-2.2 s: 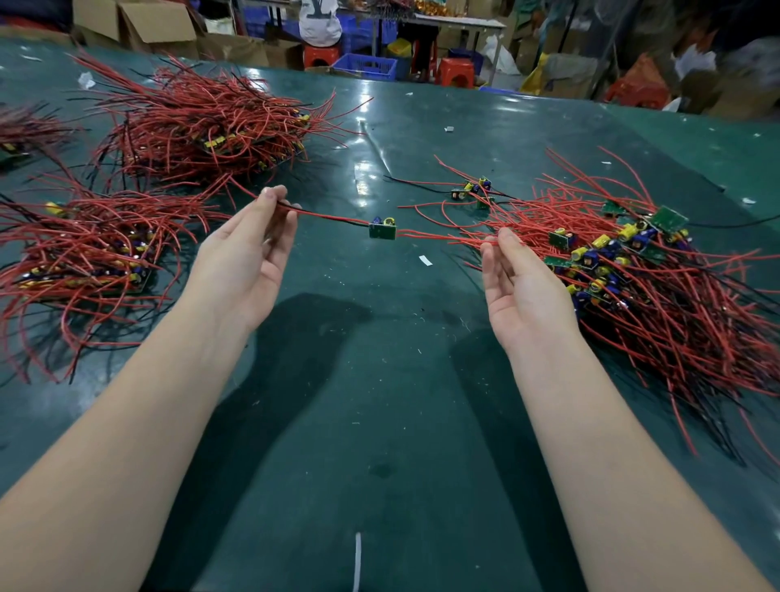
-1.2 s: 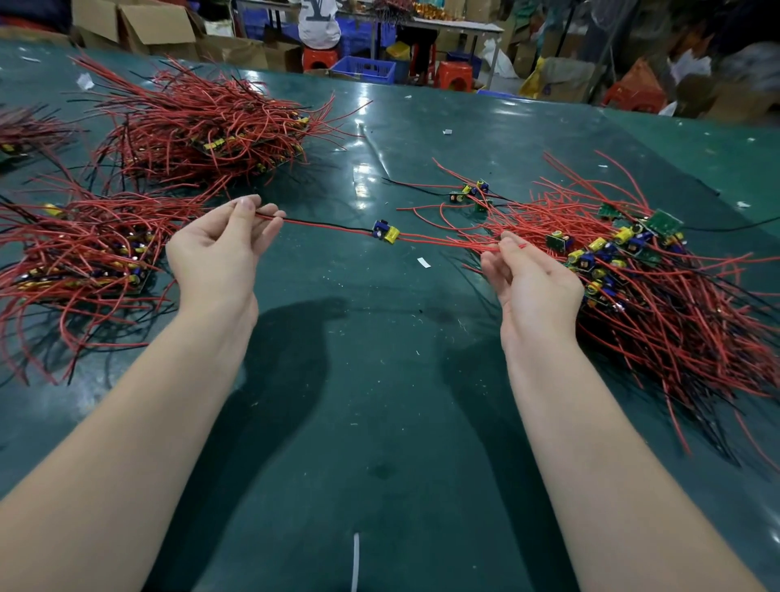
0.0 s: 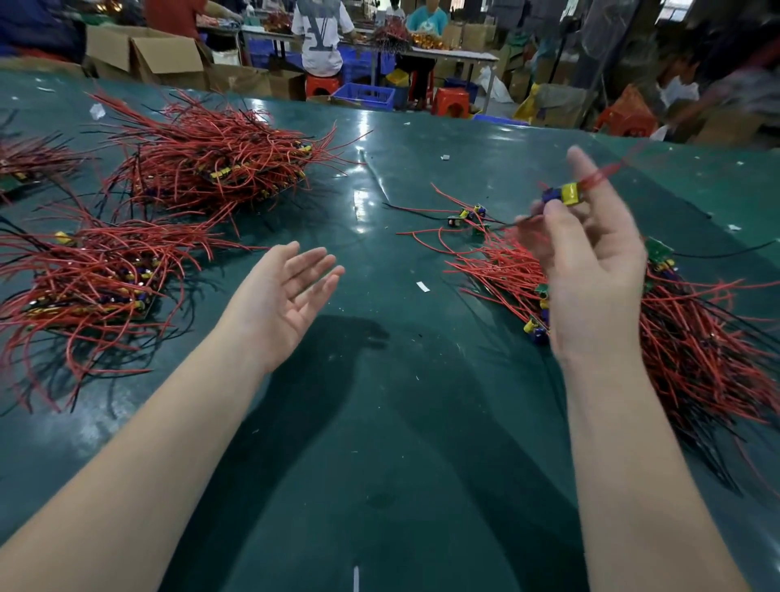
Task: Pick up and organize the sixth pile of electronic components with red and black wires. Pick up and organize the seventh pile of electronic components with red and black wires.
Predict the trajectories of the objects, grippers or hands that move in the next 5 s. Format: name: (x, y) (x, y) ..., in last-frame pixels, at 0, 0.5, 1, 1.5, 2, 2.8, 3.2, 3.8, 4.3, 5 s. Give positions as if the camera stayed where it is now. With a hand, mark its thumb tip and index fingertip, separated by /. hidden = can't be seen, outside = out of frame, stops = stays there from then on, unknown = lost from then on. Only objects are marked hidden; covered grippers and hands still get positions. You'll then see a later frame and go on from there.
small circuit board with red and black wires: (562, 194) (647, 230) (631, 240) (609, 254) stops
tangled bundle of wired circuit boards: (97, 283) (97, 283) (97, 283) (97, 283) (95, 291) (281, 306) stops
small circuit board with red and black wires: (63, 238) (63, 238) (63, 238) (63, 238) (63, 238) (296, 260) (299, 259) (299, 259) (299, 259) (403, 251)
left hand: (299, 245)/(326, 254) (304, 251)/(325, 255) (298, 251)/(319, 254) (204, 285)/(161, 241) (180, 261)/(193, 249) (388, 322)/(411, 315) (245, 187)/(272, 170) (280, 239)/(281, 227) (310, 261)/(296, 253) (410, 263)/(406, 261)
right hand: (551, 207)/(565, 158) (659, 229)/(659, 207) (606, 261)/(602, 228) (455, 285)/(437, 279) (447, 295)/(426, 288) (450, 293)/(426, 286) (453, 291)/(431, 285) (452, 292)/(430, 286) (451, 294)/(429, 288) (427, 269)/(421, 246)

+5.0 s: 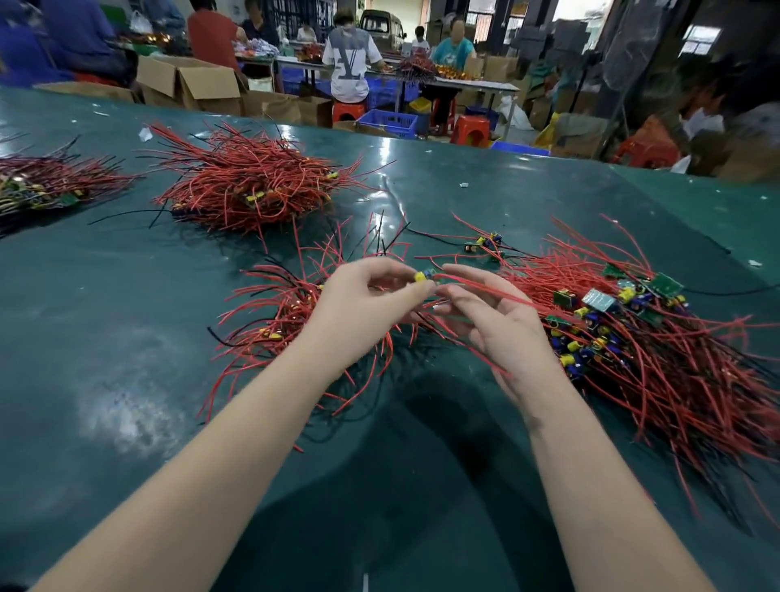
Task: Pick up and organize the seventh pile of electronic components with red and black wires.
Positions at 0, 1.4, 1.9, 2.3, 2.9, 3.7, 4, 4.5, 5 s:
small circuit board with red and black wires: (424, 277) (432, 326) (433, 313) (436, 322) (436, 334) (433, 315) (436, 323) (438, 328) (433, 314)
left hand: (429, 287)/(425, 286) (439, 346)/(432, 325) (438, 326)/(437, 310) (441, 340)/(439, 330) (443, 348)/(436, 337) (436, 325)/(434, 320) (440, 337)/(434, 330) (447, 341)/(438, 332) (434, 326)/(442, 326)
right hand: (445, 293)/(440, 272) (442, 316)/(438, 319) (453, 299)/(443, 300) (450, 310)/(452, 320) (444, 323)/(443, 318) (453, 293)/(447, 292) (448, 314)/(443, 305) (474, 292)/(461, 294) (521, 260)/(515, 264)

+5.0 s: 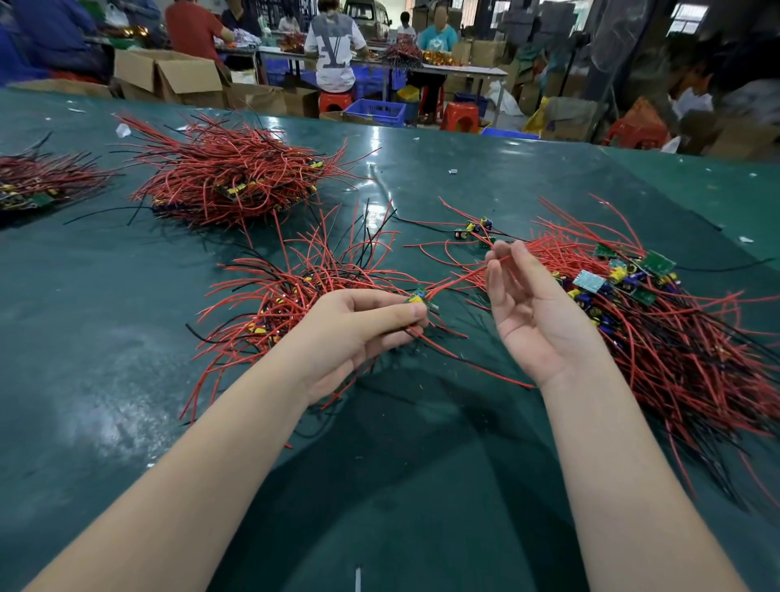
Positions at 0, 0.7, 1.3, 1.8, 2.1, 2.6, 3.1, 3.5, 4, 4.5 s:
small circuit board with red and black wires: (418, 300) (420, 310) (420, 298) (425, 287) (418, 289) (414, 283) (416, 280) (423, 278) (424, 277) (413, 280)
left hand: (420, 313)/(429, 312) (422, 321)/(425, 325) (419, 307)/(425, 300) (412, 309)/(423, 262) (403, 298)/(419, 269) (397, 265)/(405, 259) (382, 255)/(401, 258) (377, 254)/(389, 249) (376, 256)/(390, 253) (365, 257)/(372, 250)
right hand: (509, 242)/(502, 246) (524, 248)/(515, 247) (436, 299)/(421, 296) (442, 287)/(429, 282) (433, 287)/(423, 284) (423, 286)/(419, 276) (426, 285)/(418, 276) (435, 281)/(424, 273) (439, 278)/(430, 271) (421, 284)/(420, 271)

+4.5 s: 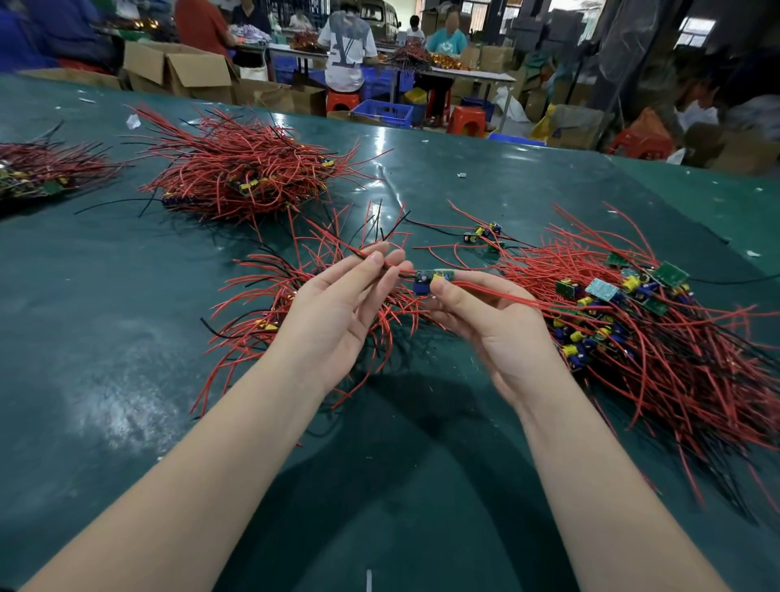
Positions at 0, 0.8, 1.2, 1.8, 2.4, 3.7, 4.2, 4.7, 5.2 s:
small circuit board with red and black wires: (429, 282) (426, 278) (425, 281) (433, 284) (432, 278) (447, 269) (451, 267) stops
left hand: (380, 257)/(388, 250) (392, 263)/(397, 258) (392, 261)/(398, 262) (387, 257)/(404, 250) (405, 274)/(405, 260) (367, 243)/(362, 235) (352, 242)/(347, 236) (340, 232)/(332, 229) (327, 225)/(322, 236)
right hand: (438, 286)/(437, 273) (424, 284)/(430, 275) (432, 282)/(429, 275) (443, 280)/(434, 282) (445, 276)/(447, 271) (461, 268)/(454, 267) (465, 266)/(457, 267) (468, 264)/(463, 264) (456, 263)/(467, 261)

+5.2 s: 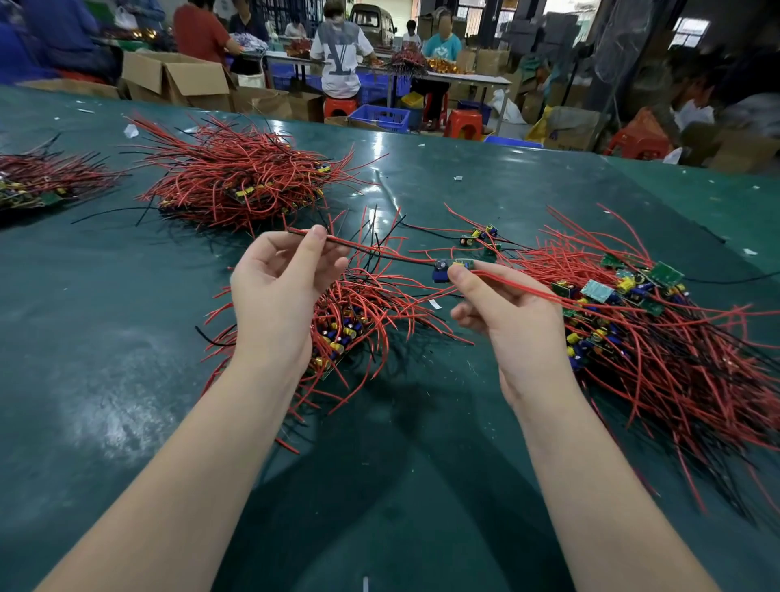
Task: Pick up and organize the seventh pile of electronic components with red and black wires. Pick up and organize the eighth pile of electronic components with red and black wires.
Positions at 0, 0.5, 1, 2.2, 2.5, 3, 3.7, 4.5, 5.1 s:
tangled bundle of wired circuit boards: (331, 320) (331, 320) (331, 320) (331, 320) (331, 320) (331, 320) (326, 301) (329, 315) (368, 281)
small circuit board with red and black wires: (447, 271) (446, 272) (476, 255) (619, 253) (620, 268) (606, 272) (606, 272) hidden hidden
left hand: (321, 232)/(315, 243) (321, 233)/(310, 241) (317, 226)/(342, 236) (335, 241)/(364, 250) (336, 240)/(363, 249) (336, 245)/(359, 243) (358, 302)/(332, 274) (299, 244)/(292, 263) (280, 203)/(301, 233)
right hand: (450, 268)/(460, 266) (452, 273)/(454, 265) (481, 256)/(488, 252) (650, 249)/(630, 245) (640, 269)/(627, 261) (693, 316)/(624, 252) (436, 330)/(403, 317) (430, 343)/(405, 344) (411, 311)/(415, 305)

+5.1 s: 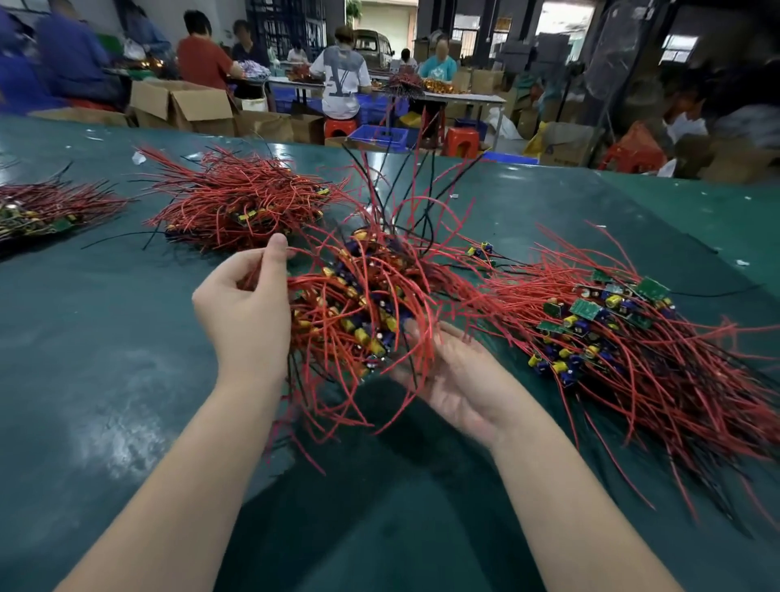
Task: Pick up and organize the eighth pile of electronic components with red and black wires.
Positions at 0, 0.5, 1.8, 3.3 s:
tangled bundle of wired circuit boards: (360, 305) (395, 319) (403, 349) (403, 356)
left hand: (279, 231)/(299, 258) (328, 265)/(344, 265) (394, 342)/(402, 334) (400, 346)/(407, 345)
right hand: (404, 331)/(409, 325) (424, 318)/(420, 309) (436, 344)/(443, 342) (433, 348)/(444, 350)

